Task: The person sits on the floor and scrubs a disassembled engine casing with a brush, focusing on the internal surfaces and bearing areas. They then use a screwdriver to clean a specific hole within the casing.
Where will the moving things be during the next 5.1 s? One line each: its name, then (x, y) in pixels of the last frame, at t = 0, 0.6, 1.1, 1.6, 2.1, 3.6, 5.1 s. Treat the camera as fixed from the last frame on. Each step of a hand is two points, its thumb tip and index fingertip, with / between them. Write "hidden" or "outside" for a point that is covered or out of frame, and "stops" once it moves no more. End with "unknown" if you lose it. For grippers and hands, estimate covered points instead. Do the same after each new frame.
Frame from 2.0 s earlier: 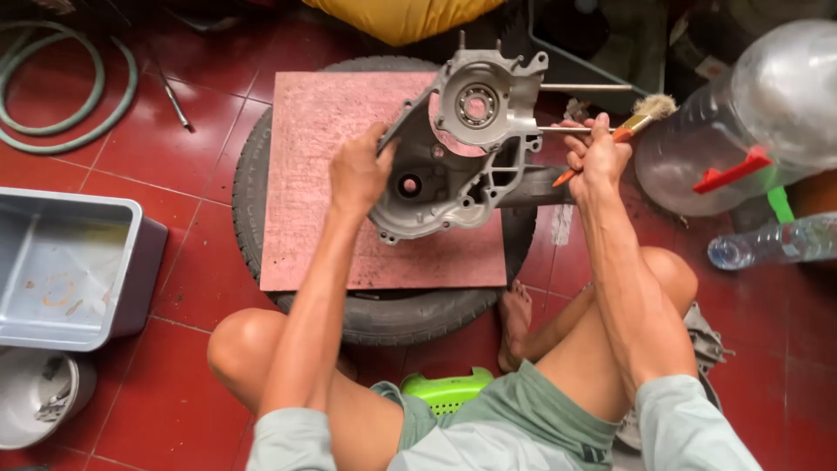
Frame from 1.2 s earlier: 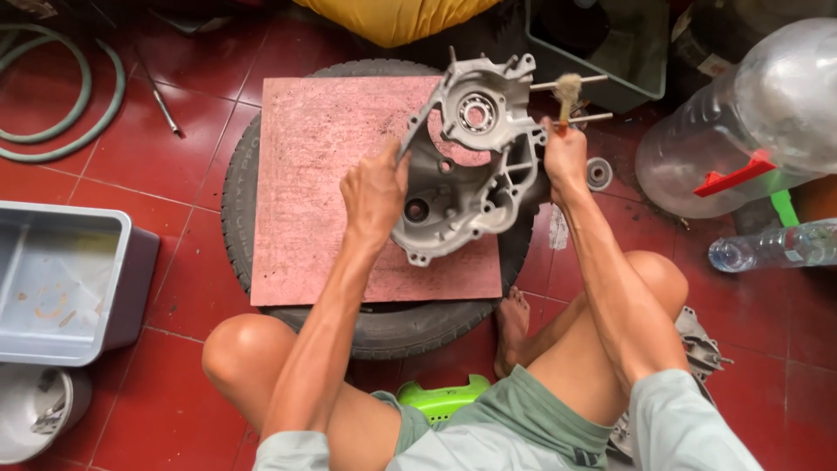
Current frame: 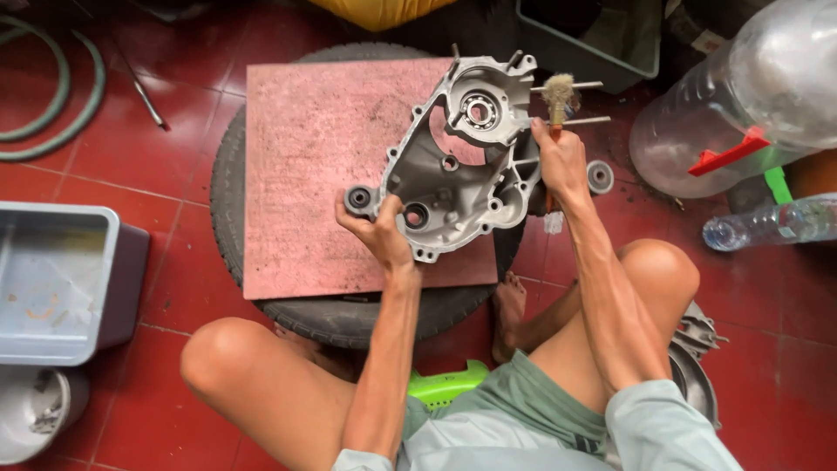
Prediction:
grey metal engine casing: (460, 161) (440, 213) (444, 215) (445, 214) (469, 237) (410, 237) (402, 230)
orange-handled brush: (556, 128) (534, 181) (533, 187) (540, 199) (569, 207) (324, 197) (528, 180)
left hand: (405, 203)/(347, 187) (376, 258)/(325, 244) (375, 265)/(340, 221) (432, 154)/(401, 145) (461, 178)/(463, 204) (468, 275)/(438, 272) (296, 257)/(311, 233)
right hand: (536, 123)/(539, 158) (514, 180)/(517, 212) (515, 184)/(522, 225) (520, 195)/(526, 233) (554, 198)/(545, 225) (337, 217)/(355, 210) (495, 184)/(513, 204)

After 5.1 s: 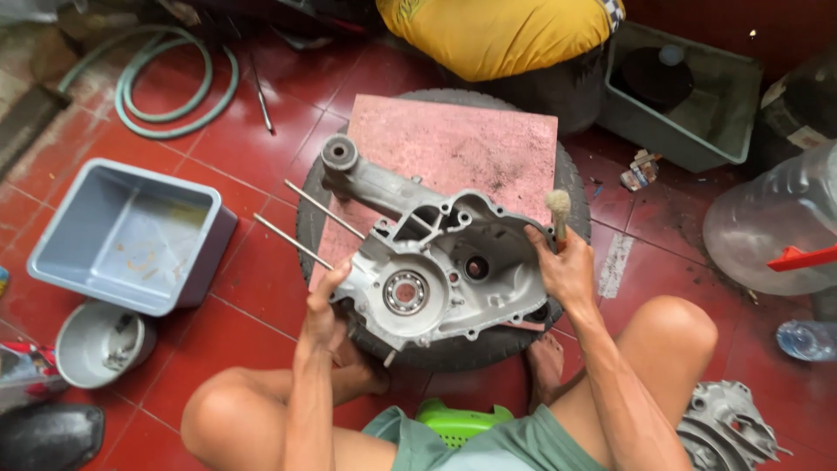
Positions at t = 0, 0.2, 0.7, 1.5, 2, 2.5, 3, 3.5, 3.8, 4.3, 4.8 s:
grey metal engine casing: (434, 262) (434, 262) (437, 265) (436, 263) (409, 264) (401, 266) (401, 270) (398, 273) (395, 269) (404, 267) (439, 237)
orange-handled brush: (560, 235) (560, 236) (555, 235) (555, 211) (493, 178) (461, 166) (454, 174) (451, 172) (447, 170) (489, 181) (558, 191)
left hand: (337, 268)/(353, 250) (344, 265)/(358, 251) (344, 260)/(361, 263) (357, 264)/(364, 256) (340, 296)/(345, 286) (328, 299)/(335, 292) (319, 307)/(322, 290) (324, 309)/(320, 295) (313, 308)/(311, 302) (323, 301)/(321, 294) (368, 247)/(367, 237)
right hand: (527, 235)/(542, 255) (525, 236)/(537, 253) (522, 238)/(533, 250) (519, 220)/(534, 233) (463, 197)/(486, 199) (444, 187)/(456, 179) (439, 188)/(450, 169) (434, 190)/(446, 180) (430, 184)/(446, 178) (458, 191)/(474, 183) (527, 187)/(541, 191)

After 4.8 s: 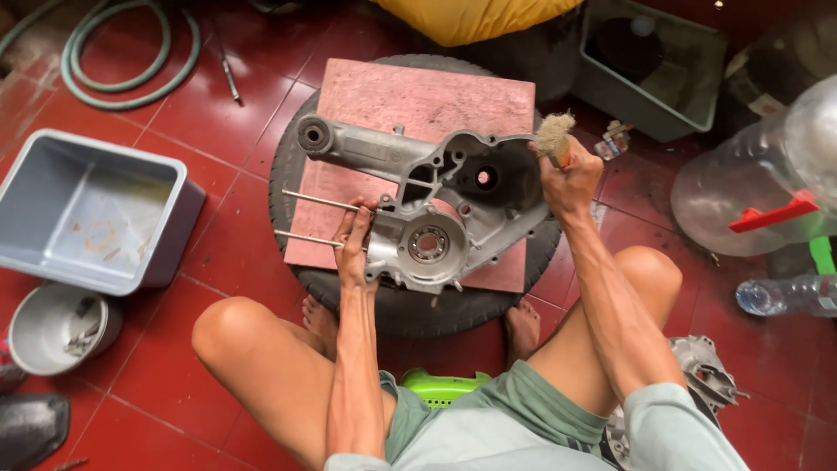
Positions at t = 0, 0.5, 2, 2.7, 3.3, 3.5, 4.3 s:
grey metal engine casing: (438, 199) (429, 197) (427, 205) (443, 172) (445, 164) (442, 159) (438, 155)
orange-handled brush: (560, 150) (546, 169) (418, 122) (377, 80) (385, 91) (369, 51) (349, 60)
left hand: (364, 209)/(362, 200) (352, 199)/(356, 196) (383, 139)/(386, 142) (433, 206)/(393, 163) (417, 170)/(378, 146) (442, 194)/(396, 148) (444, 197)/(398, 145)
right hand: (528, 147)/(543, 151) (532, 160)/(538, 169) (412, 93)/(416, 105) (382, 96)/(367, 80) (388, 105)/(383, 91) (379, 63)/(372, 49) (353, 57)/(349, 61)

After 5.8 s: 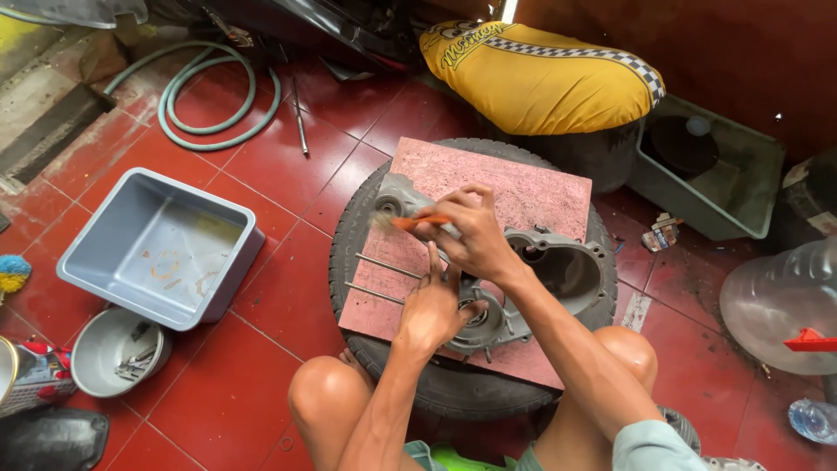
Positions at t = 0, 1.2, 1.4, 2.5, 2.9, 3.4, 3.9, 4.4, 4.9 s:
orange-handled brush: (412, 222) (448, 198) (462, 219) (444, 203) (440, 207) (496, 195) (510, 200) (474, 227) (476, 226)
left hand: (483, 308)/(455, 258) (479, 296)/(429, 259) (478, 297)/(434, 264) (475, 300)/(440, 267) (477, 298)/(440, 268) (474, 258)/(417, 220) (471, 267)/(428, 232) (459, 293)/(444, 262) (444, 281)/(440, 283)
right hand: (420, 227)/(417, 218) (460, 196)/(449, 195) (462, 198)/(474, 225) (449, 195)/(453, 208) (447, 204)/(441, 205) (504, 183)/(497, 191) (518, 203)/(512, 195) (483, 215)/(485, 228) (496, 220)/(485, 220)

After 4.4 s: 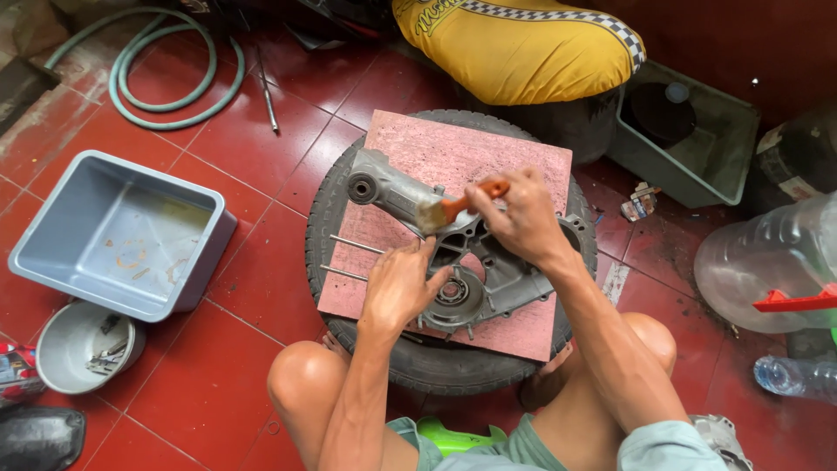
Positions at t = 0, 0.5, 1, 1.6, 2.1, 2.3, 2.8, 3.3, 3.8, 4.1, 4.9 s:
orange-handled brush: (462, 203) (463, 202) (495, 191) (502, 179) (499, 201) (474, 197) (463, 180) (471, 205) (437, 208) (450, 219) (488, 213)
left hand: (448, 271)/(432, 240) (432, 260)/(428, 261) (439, 255)/(429, 235) (440, 261)/(429, 241) (443, 261)/(429, 242) (444, 258)/(428, 248) (448, 260)/(433, 247) (448, 258)/(433, 254) (450, 260)/(434, 267) (450, 264)/(434, 269) (442, 243)/(424, 218)
right hand: (471, 190)/(473, 203) (484, 195)/(473, 195) (507, 173)/(504, 189) (513, 171)/(507, 173) (507, 180)/(504, 187) (473, 199)/(470, 196) (477, 191)/(469, 182) (480, 190)/(475, 193) (443, 210)/(443, 209) (453, 213)/(455, 212) (492, 194)/(496, 204)

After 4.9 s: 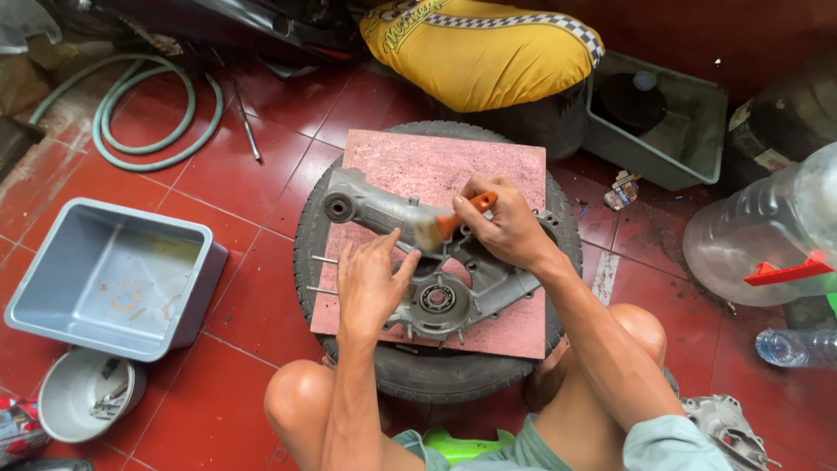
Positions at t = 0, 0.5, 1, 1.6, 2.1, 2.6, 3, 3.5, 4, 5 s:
orange-handled brush: (454, 220) (464, 192) (467, 216) (445, 218) (447, 190) (425, 180) (417, 181) (411, 175) (374, 180) (360, 164)
left hand: (416, 254)/(397, 233) (427, 262)/(412, 236) (426, 259)/(419, 241) (401, 254)/(401, 256) (399, 257)/(391, 241) (416, 276)/(397, 251) (419, 276)/(397, 252) (418, 271)/(395, 252) (423, 273)/(398, 237) (430, 280)/(406, 242)
right hand: (455, 201)/(460, 210) (468, 181)/(468, 185) (471, 182)/(472, 201) (456, 203)/(451, 209) (452, 184)/(448, 183) (428, 180)/(427, 175) (414, 182)/(418, 178) (408, 175)/(411, 174) (375, 187)/(372, 177) (365, 171)/(360, 162)

